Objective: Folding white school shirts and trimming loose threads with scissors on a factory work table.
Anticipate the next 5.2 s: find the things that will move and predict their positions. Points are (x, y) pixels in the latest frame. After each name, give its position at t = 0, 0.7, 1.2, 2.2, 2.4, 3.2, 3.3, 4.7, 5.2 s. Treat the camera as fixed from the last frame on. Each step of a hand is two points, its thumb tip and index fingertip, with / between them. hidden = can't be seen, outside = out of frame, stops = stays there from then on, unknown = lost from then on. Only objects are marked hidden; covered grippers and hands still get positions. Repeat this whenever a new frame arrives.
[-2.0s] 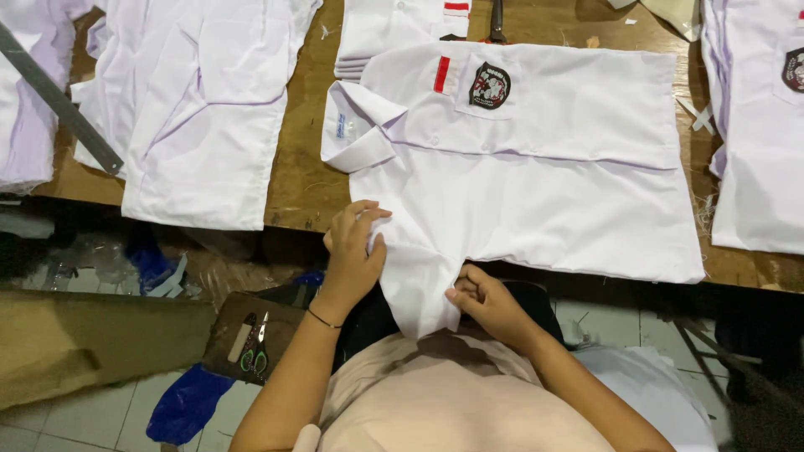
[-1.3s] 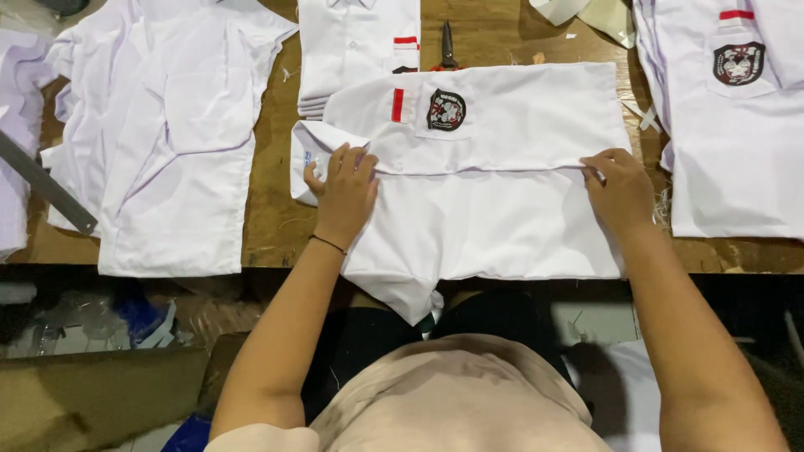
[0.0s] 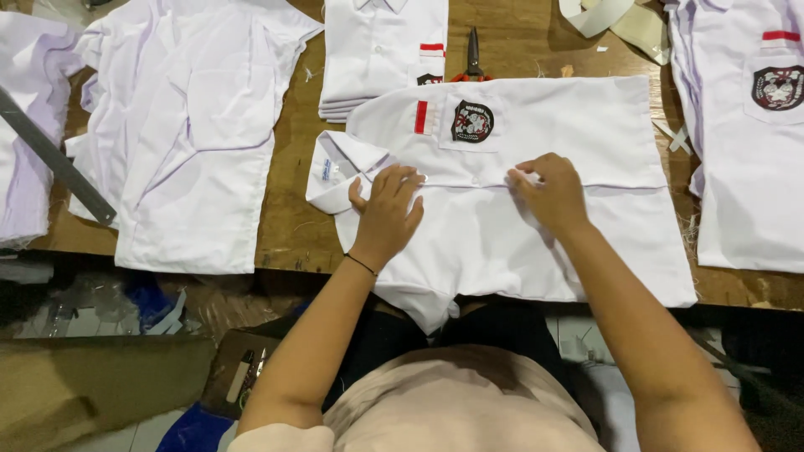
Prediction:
white school shirt with badge: (502, 195) (499, 187) (492, 189) outside outside (459, 171) (460, 171) (449, 187) (443, 195)
left hand: (419, 199)/(422, 181) (406, 201)/(417, 191) (346, 124)/(329, 118) outside (259, 9)/(249, 4) (337, 196)/(334, 172) (382, 205)/(348, 158) (358, 334)/(337, 309) (351, 351)/(343, 350)
right hand: (511, 176)/(519, 169) (632, 151)/(643, 161) (635, 109)/(658, 96) unknown

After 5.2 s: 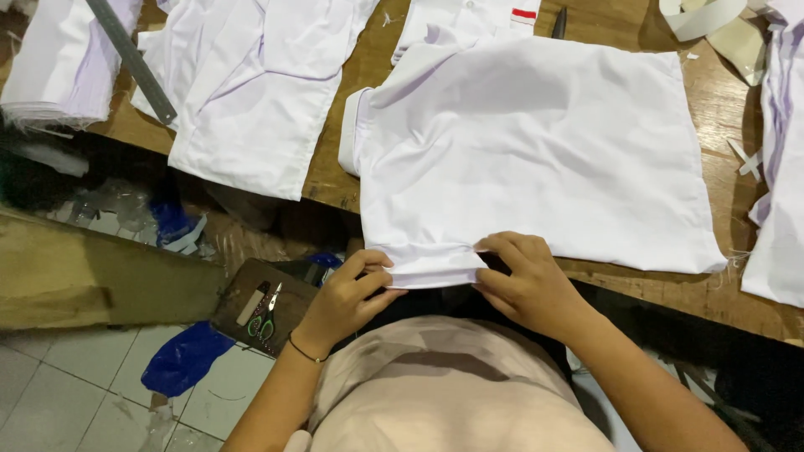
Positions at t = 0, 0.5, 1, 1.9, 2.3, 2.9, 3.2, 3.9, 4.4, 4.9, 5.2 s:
left hand: (399, 289)/(392, 287) (411, 310)/(403, 298) (396, 259)/(404, 257) (374, 163)/(372, 143) (387, 170)/(378, 161) (372, 167)/(366, 165) (372, 167)/(364, 163) (358, 176)/(352, 179) (360, 176)/(350, 183) (387, 192)/(385, 171) (381, 197)/(374, 161)
right hand: (477, 283)/(480, 277) (485, 304)/(492, 304) (546, 292)/(545, 264) (694, 221)/(699, 220) (690, 219)/(693, 219) (684, 215)/(690, 212) (681, 218)/(691, 215) (680, 201)/(699, 207) (680, 202)/(711, 209) (447, 186)/(440, 152) (469, 136)/(467, 145)

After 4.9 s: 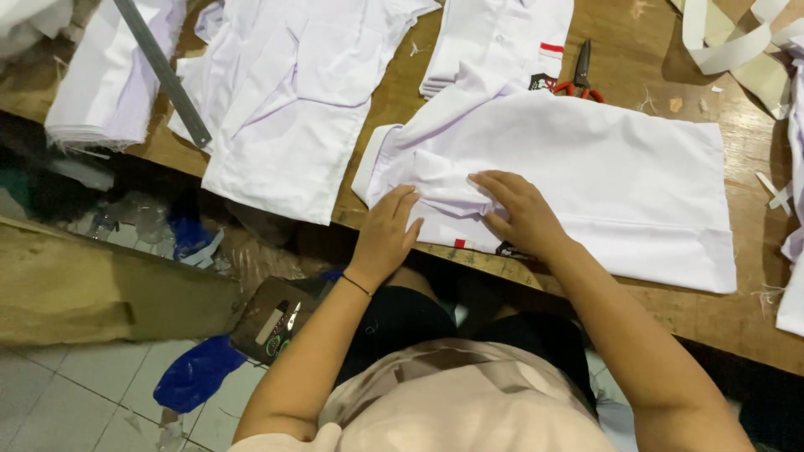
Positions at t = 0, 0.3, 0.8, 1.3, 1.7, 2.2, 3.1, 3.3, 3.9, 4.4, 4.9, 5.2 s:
white school shirt with badge: (553, 186) (556, 178) (555, 181) (555, 180) (559, 188) (570, 189) (566, 187) (571, 185) (561, 213) (568, 211) (561, 208) (563, 203)
left hand: (421, 217)/(419, 197) (414, 222)/(408, 187) (458, 232)/(474, 203) (406, 167)/(423, 163) (412, 184)/(412, 158) (421, 174)/(417, 169) (448, 132)/(435, 127) (440, 124)/(426, 134) (388, 145)/(402, 145) (432, 155)/(440, 146) (403, 159)/(421, 152) (437, 151)/(440, 134)
right hand: (481, 213)/(475, 180) (501, 163)/(498, 171) (494, 157)/(502, 147) (472, 211)/(468, 201) (465, 244)/(459, 229) (484, 203)/(486, 190) (708, 161)/(742, 140) (714, 165)/(722, 158) (746, 209)/(729, 207) (730, 203)/(741, 188) (732, 196)/(741, 172) (592, 149)/(594, 147)

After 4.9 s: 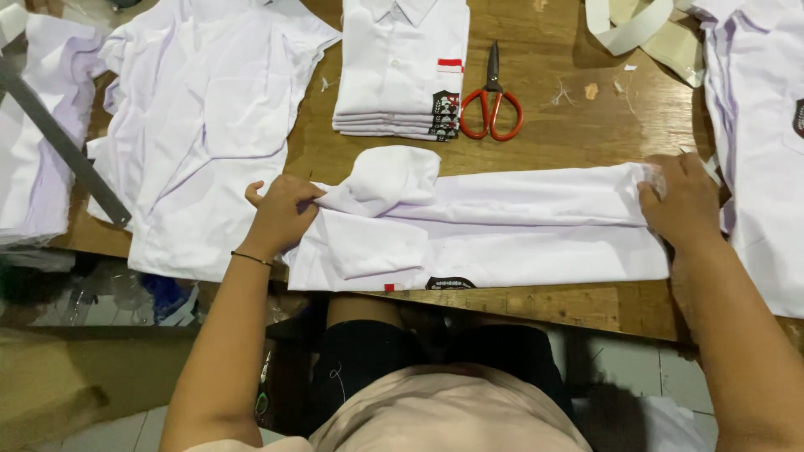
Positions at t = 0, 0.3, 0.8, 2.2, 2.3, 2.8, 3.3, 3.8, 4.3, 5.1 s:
white school shirt with badge: (477, 229) (467, 230) (460, 230) (442, 235) (444, 233) (434, 237) stops
left hand: (309, 210)/(327, 199) (329, 203)/(332, 183) (310, 182)/(308, 178) (292, 187)/(300, 188) (291, 189)/(300, 188) (325, 284)/(345, 273) (330, 282)/(332, 278) (334, 276)/(336, 273) (326, 238)/(325, 236) (328, 235)/(332, 218)
right hand: (647, 185)/(650, 159) (494, 166)/(499, 161) (444, 142)/(453, 124) (429, 233)/(428, 234) (430, 233)/(431, 235) (410, 301)/(405, 279) (435, 306)/(425, 303) (417, 292)/(396, 273) (401, 284)/(396, 262) (401, 235)/(401, 222)

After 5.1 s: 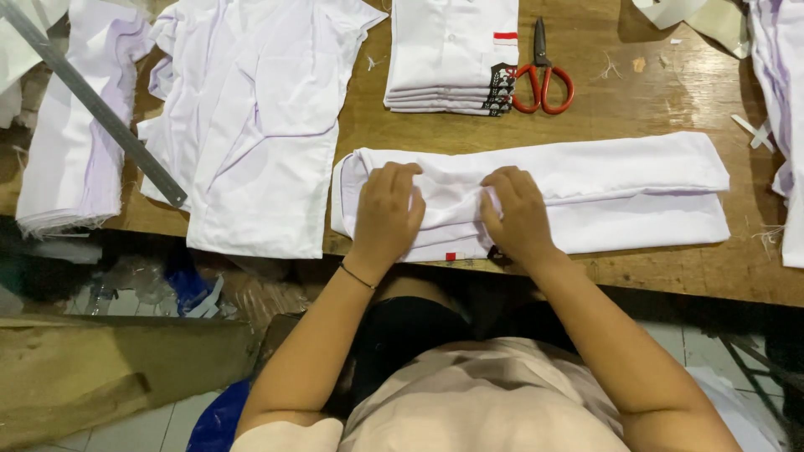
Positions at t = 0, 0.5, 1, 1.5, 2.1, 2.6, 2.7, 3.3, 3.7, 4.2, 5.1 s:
white school shirt with badge: (528, 197) (534, 197) (537, 196) (534, 201) (525, 193) (532, 188) (529, 188) (528, 186) (535, 180) (543, 184) (551, 188)
left hand: (419, 194)/(423, 176) (445, 209)/(423, 172) (429, 202)/(423, 174) (377, 158)/(386, 151) (362, 148)/(379, 143) (367, 150)/(383, 136) (364, 150)/(383, 139) (356, 154)/(373, 145) (396, 142)/(417, 115) (489, 192)/(478, 161) (500, 195)/(488, 166)
right hand: (485, 195)/(484, 182) (465, 229)/(487, 185) (476, 227)/(475, 193) (593, 142)/(594, 125) (667, 109)/(687, 125) (688, 129)/(713, 156) (687, 133)/(707, 150) (679, 122)/(706, 125) (666, 108)/(685, 82) (701, 134)/(708, 116) (711, 161)/(710, 138)

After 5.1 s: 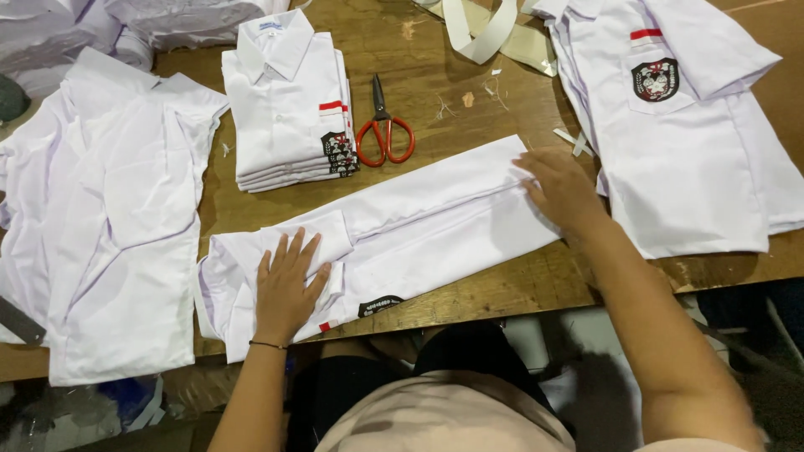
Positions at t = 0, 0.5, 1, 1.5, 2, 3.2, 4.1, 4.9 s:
white school shirt with badge: (383, 245) (391, 242) (387, 235) (381, 229) (376, 227) (363, 230) stops
red-handled scissors: (382, 121) (382, 121) (382, 121) (382, 121) (382, 121) (381, 116) (386, 119) (518, 132)
left hand: (328, 266)/(319, 238) (410, 229)/(414, 204) (516, 176)/(512, 172) (509, 176)/(513, 159) (529, 165)/(530, 146) (408, 141)/(396, 113) (384, 142)/(379, 120) (463, 142)/(466, 124)
right hand: (521, 186)/(514, 165) (510, 187)/(512, 184) (517, 162)/(518, 166) (551, 134)/(553, 135) (527, 137)/(529, 139) (495, 159)/(497, 148) (382, 130)/(397, 126) (498, 138)/(502, 133)

